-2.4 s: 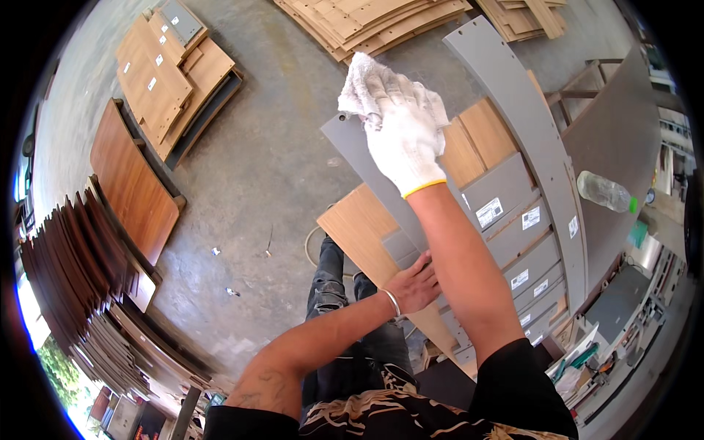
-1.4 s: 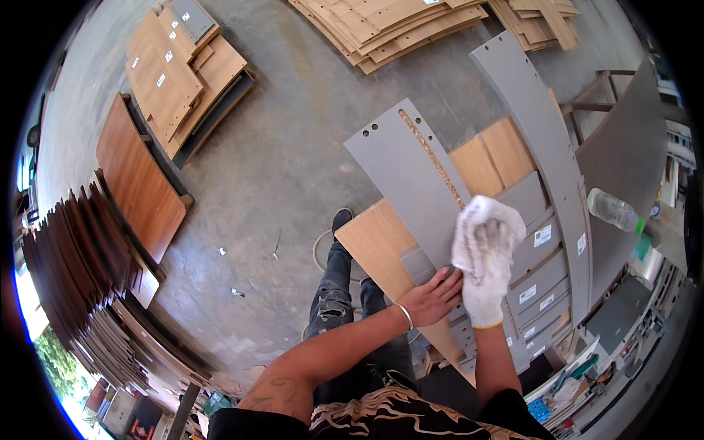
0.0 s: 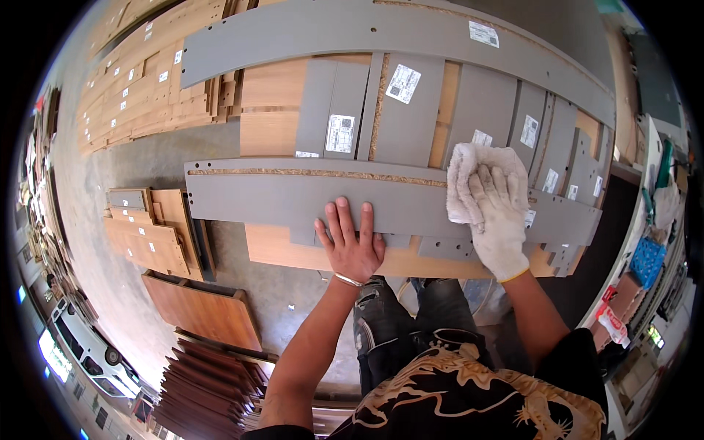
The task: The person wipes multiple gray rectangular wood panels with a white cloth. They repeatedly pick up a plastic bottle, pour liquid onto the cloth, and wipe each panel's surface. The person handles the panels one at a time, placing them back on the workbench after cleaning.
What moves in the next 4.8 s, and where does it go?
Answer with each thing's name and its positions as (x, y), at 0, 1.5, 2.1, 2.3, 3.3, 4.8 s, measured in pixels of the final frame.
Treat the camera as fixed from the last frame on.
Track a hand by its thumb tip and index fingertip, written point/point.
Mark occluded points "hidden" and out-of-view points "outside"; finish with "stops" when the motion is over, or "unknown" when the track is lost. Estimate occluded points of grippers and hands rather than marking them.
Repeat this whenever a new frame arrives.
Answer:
white cloth: (482, 179) (489, 178) (495, 178) (375, 151) (321, 145) (322, 155)
long gray wood panel: (396, 201) (427, 200) (419, 197) (416, 195) (403, 191) (397, 194)
left hand: (374, 231)/(365, 201) (364, 225)/(351, 195) unknown
right hand: (464, 204)/(461, 171) (468, 200)/(478, 164) (472, 202)/(478, 168) (365, 187)/(358, 152) (313, 183)/(302, 149) (306, 193)/(295, 155)

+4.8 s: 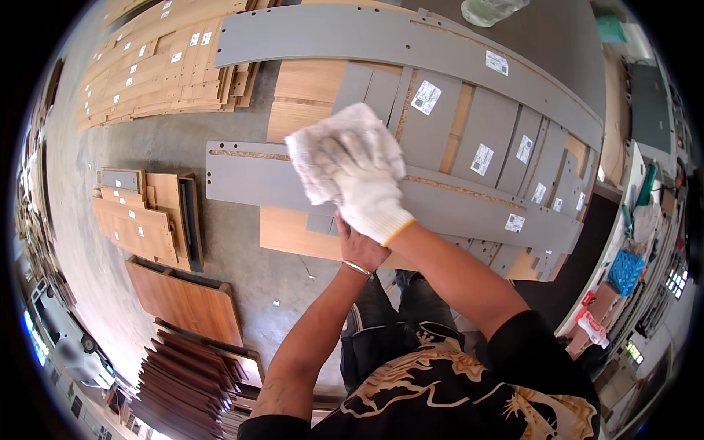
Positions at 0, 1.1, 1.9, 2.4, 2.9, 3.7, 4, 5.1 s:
white cloth: (343, 152) (463, 175) (424, 155) (461, 166) (404, 145) (403, 310) (430, 302) (476, 307)
long gray wood panel: (403, 195) (399, 192) (415, 198) (417, 196) (414, 192) (431, 199) (462, 205) (434, 222)
left hand: (397, 233)/(382, 200) (389, 223)/(385, 193) (382, 221)/(377, 191) (385, 219)/(381, 189) (385, 217)/(382, 187) (371, 216)/(367, 187) (415, 233)/(436, 196) (386, 241)/(414, 200)
right hand: (325, 185)/(318, 148) (475, 194)/(466, 180) (442, 166)/(438, 165) (453, 167)/(452, 168) (422, 156)/(421, 155) (419, 309)/(414, 301) (434, 315)/(429, 303) (480, 315)/(482, 304)

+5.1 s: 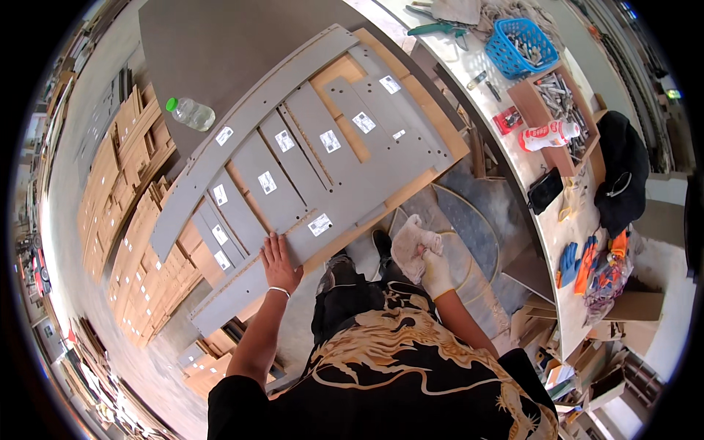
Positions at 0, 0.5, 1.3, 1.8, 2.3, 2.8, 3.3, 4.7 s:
white cloth: (414, 246) (384, 255) (392, 282) (422, 235) (363, 177) (324, 246) (428, 164) (397, 252)
long gray wood panel: (313, 230) (310, 231) (317, 228) (331, 229) (324, 239) (331, 223) (331, 216) (291, 179)
left hand: (299, 267)/(279, 236) (298, 268)/(281, 231) (302, 270)/(288, 235) (300, 273)/(280, 242) (300, 274)/(279, 243) (293, 272)/(277, 240) (291, 269)/(276, 237) (249, 212)/(245, 200)
right hand: (422, 249)/(419, 239) (400, 253)/(399, 243) (405, 283)/(407, 270) (397, 244)/(405, 227) (363, 190)/(357, 172) (324, 268)/(315, 246) (416, 175)/(425, 159) (409, 261)/(408, 254)

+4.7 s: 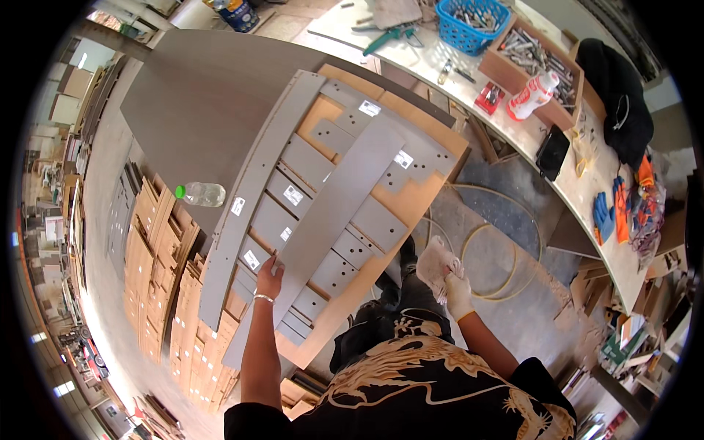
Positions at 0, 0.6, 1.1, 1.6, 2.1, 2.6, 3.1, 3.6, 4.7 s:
white cloth: (438, 265) (456, 268) (413, 221) (356, 180) (316, 193) (311, 191) (298, 169) (287, 169) (308, 191)
long gray wood panel: (319, 225) (316, 244) (302, 276) (298, 286) stops
clear plastic bottle with green cap: (201, 195) (201, 195) (201, 195) (201, 195) (201, 195) (201, 195) (215, 179) stops
left hand: (290, 266)/(284, 255) (327, 270)/(295, 242) (337, 260)/(314, 240) (360, 261)/(334, 250) (362, 255)/(342, 248) (259, 243)/(243, 241) (233, 182)/(223, 182) (231, 185)/(231, 174) (228, 180)/(217, 179)
right hand: (451, 271)/(450, 264) (468, 263)/(463, 252) (424, 205)/(408, 208) (357, 153)/(348, 171) (314, 167)/(309, 186) (310, 170)/(307, 182) (305, 155)/(301, 160) (292, 159)/(288, 157) (324, 172)/(316, 176)

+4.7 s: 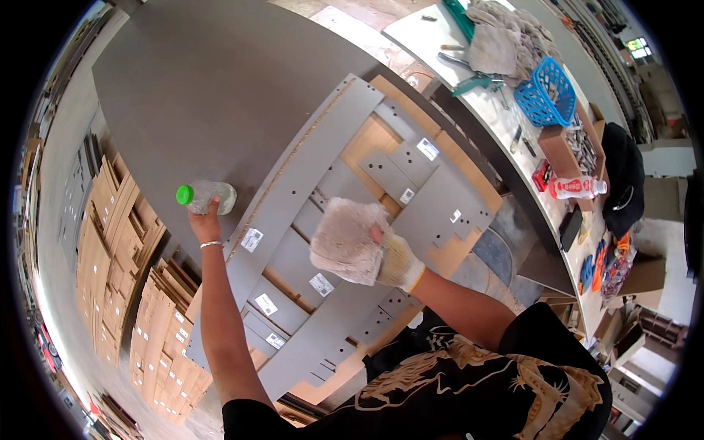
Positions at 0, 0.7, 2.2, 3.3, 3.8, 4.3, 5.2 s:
white cloth: (349, 240) (442, 179) (435, 172) (462, 196) (413, 260) (425, 236) (439, 187)
long gray wood panel: (354, 297) (365, 260) (365, 258) (362, 263) (360, 263) (358, 264) (340, 274)
clear plastic bottle with green cap: (208, 197) (222, 198) stops
left hand: (218, 195)/(200, 190) (359, 271)/(338, 255) stops
right hand: (376, 223)/(356, 219) (432, 195)/(435, 169) (419, 183)/(416, 166) (451, 205)/(453, 185) (417, 277)/(408, 259) (421, 262)/(412, 245) (430, 207)/(421, 196)

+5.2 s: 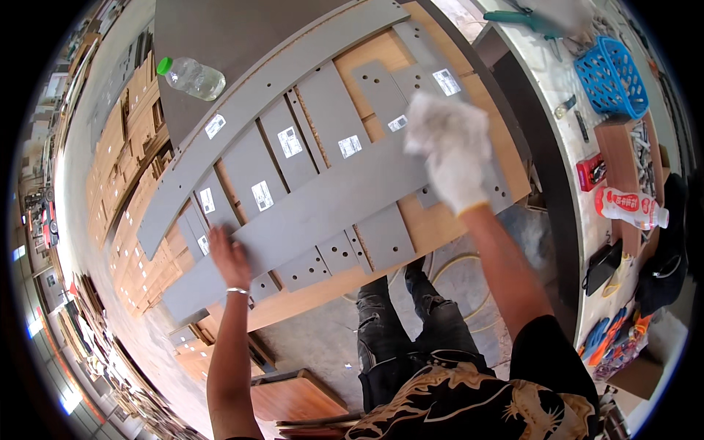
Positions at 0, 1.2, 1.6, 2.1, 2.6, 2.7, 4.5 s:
white cloth: (447, 128) (260, 223) (287, 193) (279, 233) (359, 221) (441, 184) (465, 162)
long gray wood panel: (315, 210) (325, 213) (342, 202) (328, 209) (318, 219) (323, 214) (326, 210)
left hand: (234, 244)/(220, 226) (232, 251)/(215, 236) (233, 250)/(216, 234) (232, 249)/(215, 233) (231, 251)/(214, 235) stops
right hand: (426, 148)/(420, 132) (275, 239)/(263, 220) (291, 215)/(278, 197) (294, 250)/(280, 240) (375, 237)/(360, 217) (424, 210)/(417, 187) (451, 179)/(453, 158)

